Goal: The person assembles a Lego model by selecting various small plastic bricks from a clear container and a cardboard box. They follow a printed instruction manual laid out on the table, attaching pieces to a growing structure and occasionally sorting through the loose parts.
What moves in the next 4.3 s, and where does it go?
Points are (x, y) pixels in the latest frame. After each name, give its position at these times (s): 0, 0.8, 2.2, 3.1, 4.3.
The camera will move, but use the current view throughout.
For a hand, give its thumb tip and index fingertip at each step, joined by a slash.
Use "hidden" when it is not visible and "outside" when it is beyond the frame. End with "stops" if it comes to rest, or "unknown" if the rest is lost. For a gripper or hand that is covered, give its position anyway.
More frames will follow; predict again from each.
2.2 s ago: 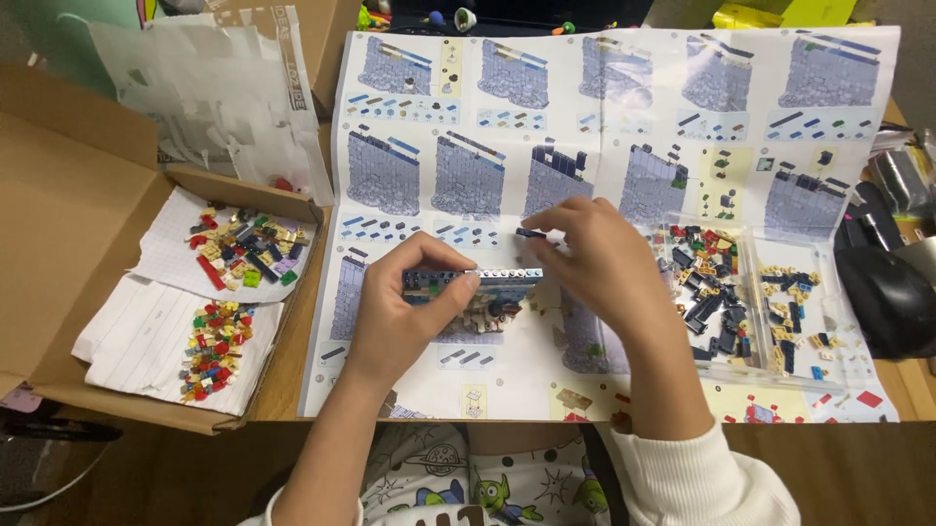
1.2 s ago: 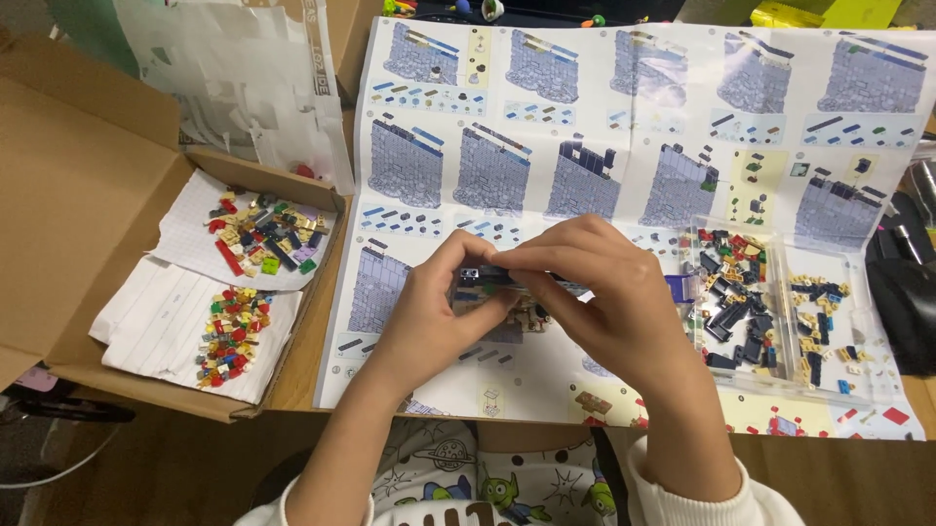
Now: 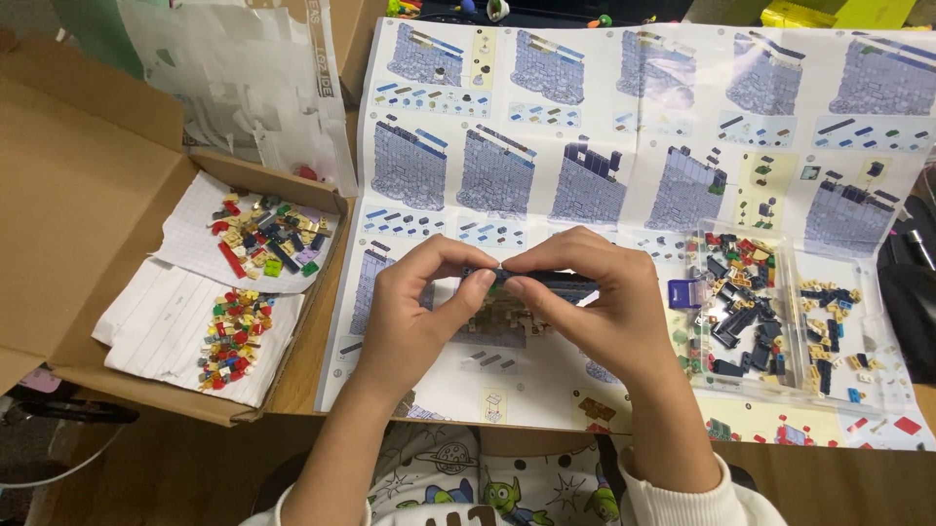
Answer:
partly built Lego picture model: (512, 301) (515, 304) (522, 307) (525, 302) (515, 269)
left hand: (487, 276)/(492, 268) (492, 269)/(486, 281) (524, 275)/(515, 274) (489, 261)/(515, 258) (471, 281)/(451, 234)
right hand: (509, 283)/(505, 268) (512, 282)/(506, 271) (519, 281)/(523, 273) (583, 266)/(535, 253) (577, 292)/(571, 250)

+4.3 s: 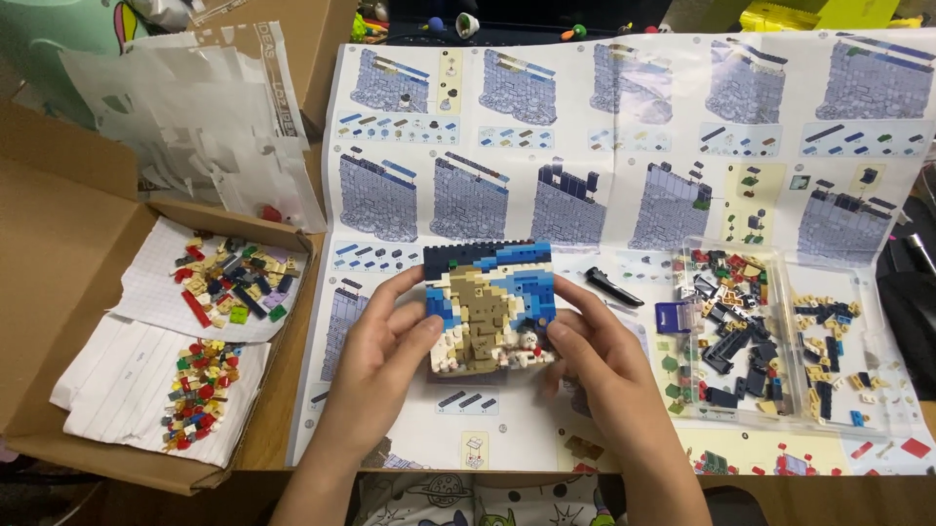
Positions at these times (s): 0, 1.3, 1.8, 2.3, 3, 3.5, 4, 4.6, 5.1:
partly built Lego picture model: (488, 307) (428, 292) (422, 301) stops
black brick separator tool: (613, 288) (613, 288) (593, 300) (723, 285) stops
dark navy Lego brick: hidden hidden hidden hidden hidden hidden hidden (737, 369) (558, 297)
left hand: (441, 323)/(424, 268) (474, 364)/(458, 300) (587, 400)/(601, 384) (583, 440)/(600, 388) (583, 442)/(579, 399) (577, 427)/(587, 391) (583, 435)/(598, 391) (591, 436)/(606, 390) (573, 389)/(576, 326)
right hand: (555, 328)/(550, 278) (512, 350)/(512, 301) (607, 317)/(599, 274) (717, 309)/(732, 268) (546, 335)/(548, 274) (584, 322)/(566, 290) (761, 365)/(754, 354) (758, 379)/(743, 385) (576, 318)/(578, 314)

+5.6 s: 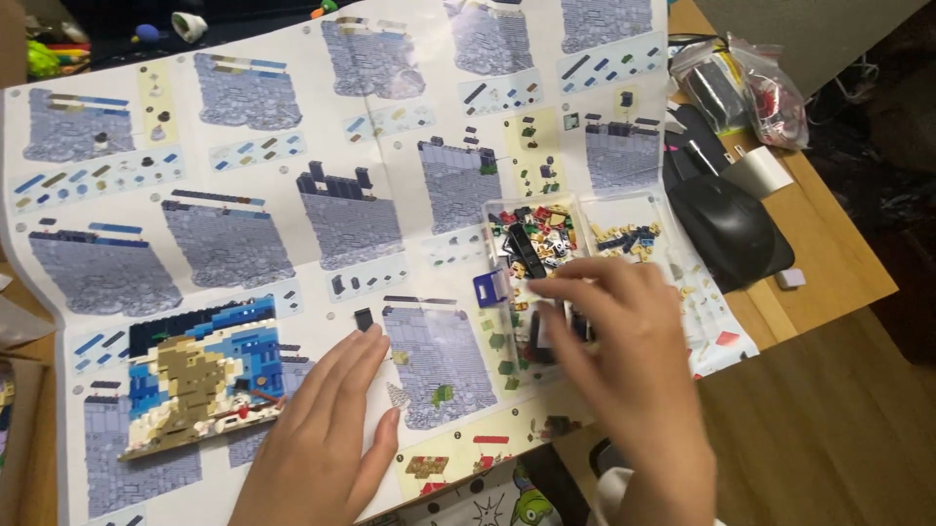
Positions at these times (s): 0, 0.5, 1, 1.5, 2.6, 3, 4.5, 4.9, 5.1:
black brick separator tool: (524, 250) (524, 250) (524, 250) (546, 260) stops
left hand: (398, 417)/(387, 340) (398, 414)/(393, 342) (395, 413)/(393, 345) (393, 413)/(396, 348) (395, 413)/(398, 357) (395, 410)/(398, 355) (403, 411)/(406, 351) (406, 411)/(405, 354) (372, 416)/(368, 359)
right hand: (544, 310)/(530, 288) (630, 301)/(597, 297) (536, 280)/(553, 261) (562, 278)/(573, 271) (614, 318)/(570, 314) (713, 285)/(661, 275) (664, 332)/(627, 323) (573, 321)/(556, 259) (395, 373)/(375, 290)

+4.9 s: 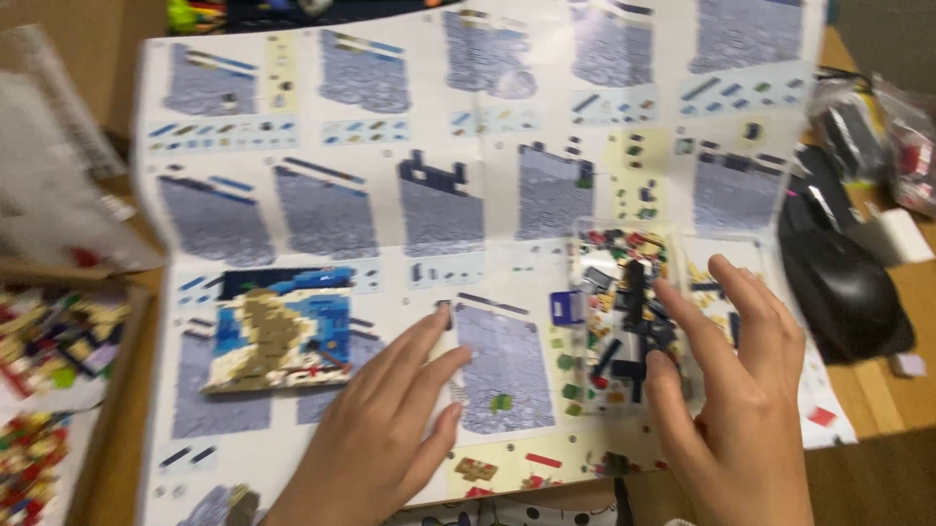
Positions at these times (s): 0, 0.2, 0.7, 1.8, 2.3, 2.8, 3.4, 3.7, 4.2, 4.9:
small narrow dark Lego plate: hidden hidden hidden hidden (46, 332) (330, 328) (376, 329) (393, 329) stops
left hand: (459, 412)/(468, 354) (431, 411)/(439, 356) (442, 416)/(450, 372) (91, 327)/(83, 288) (55, 330)/(41, 272) (331, 348)/(337, 293) (389, 366)/(422, 321) (390, 374)/(418, 335) (363, 362)/(382, 320) (435, 370)/(490, 305)
right hand: (656, 361)/(650, 291) (468, 378)/(463, 290) (532, 318)/(561, 246) (507, 307)/(491, 289) (536, 313)/(513, 301) (536, 314)/(511, 305) (519, 312)/(495, 303) (511, 316)/(474, 294) (420, 324)/(406, 278) (619, 294)/(611, 260)

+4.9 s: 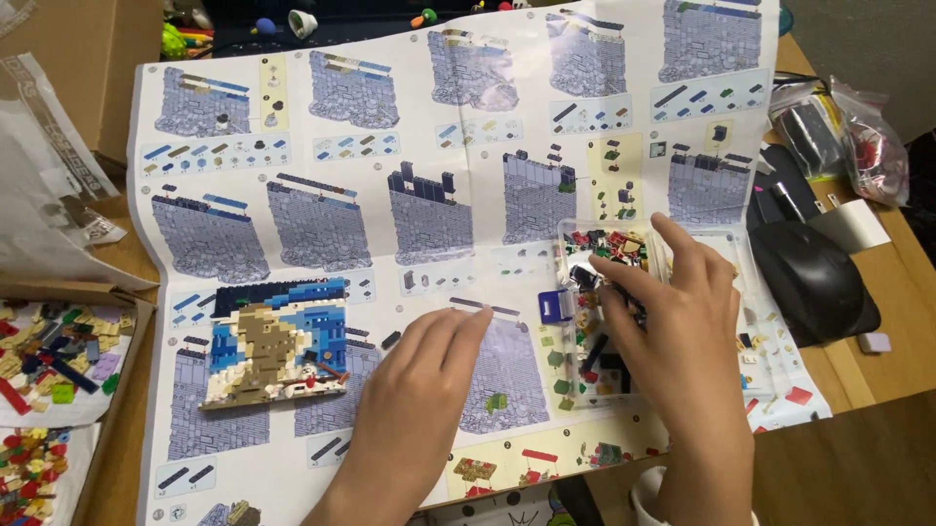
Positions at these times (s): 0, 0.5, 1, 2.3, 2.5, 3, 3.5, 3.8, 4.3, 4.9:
dark navy Lego brick: hidden hidden (491, 384) (480, 366) (484, 367) (488, 368) (499, 385) stops
dark navy Lego brick: hidden (587, 276) (560, 337) (489, 340) (491, 342) (494, 341) (505, 357) stops
dark navy Lego brick: hidden hidden hidden (613, 361) (613, 361) (613, 361) (619, 362) (639, 352) (501, 367) (472, 379)
left hand: (435, 378)/(485, 312) (461, 387)/(495, 347) (488, 370)/(491, 336) (455, 369)/(475, 307) (453, 367)/(475, 310) (451, 372)/(477, 314) (456, 377)/(484, 332) (444, 381)/(484, 333) (443, 385)/(493, 336) (440, 367)/(491, 335)
right hand: (608, 295)/(598, 263) (594, 294)/(601, 281) (564, 356)/(579, 353) (654, 330)/(647, 310) (647, 325)/(634, 307) (646, 318)/(635, 302) (624, 374)/(622, 359) (651, 341)/(641, 340) (519, 369)/(516, 354) (656, 379)/(652, 369)

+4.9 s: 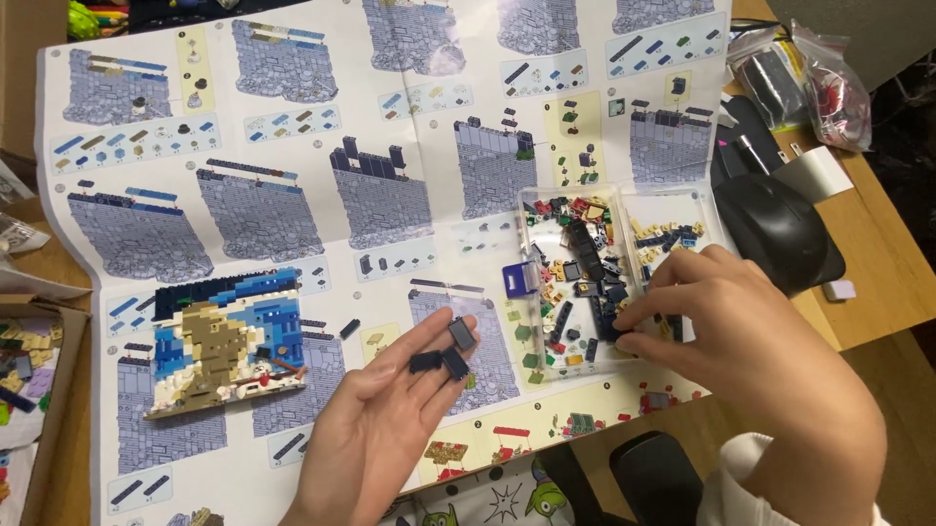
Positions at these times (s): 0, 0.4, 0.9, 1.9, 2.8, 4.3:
black brick separator tool: (584, 251) (584, 251) (584, 251) (584, 251) (584, 251) (709, 195)
dark navy Lego brick: (611, 332) (615, 333) (446, 325) (441, 384) (440, 386) (445, 374)
dark navy Lego brick: hidden hidden hidden (578, 293) (553, 308) (435, 346)
left hand: (389, 351)/(444, 314) (393, 354)/(445, 311) (377, 355)/(443, 311) (380, 341)/(445, 315) (380, 343)/(446, 314) (385, 313)/(437, 320)
right hand: (621, 344)/(617, 335) (622, 337)/(623, 341) (464, 344)/(463, 335) (586, 303)/(595, 290) (553, 327)/(562, 314) (730, 215)/(732, 203)

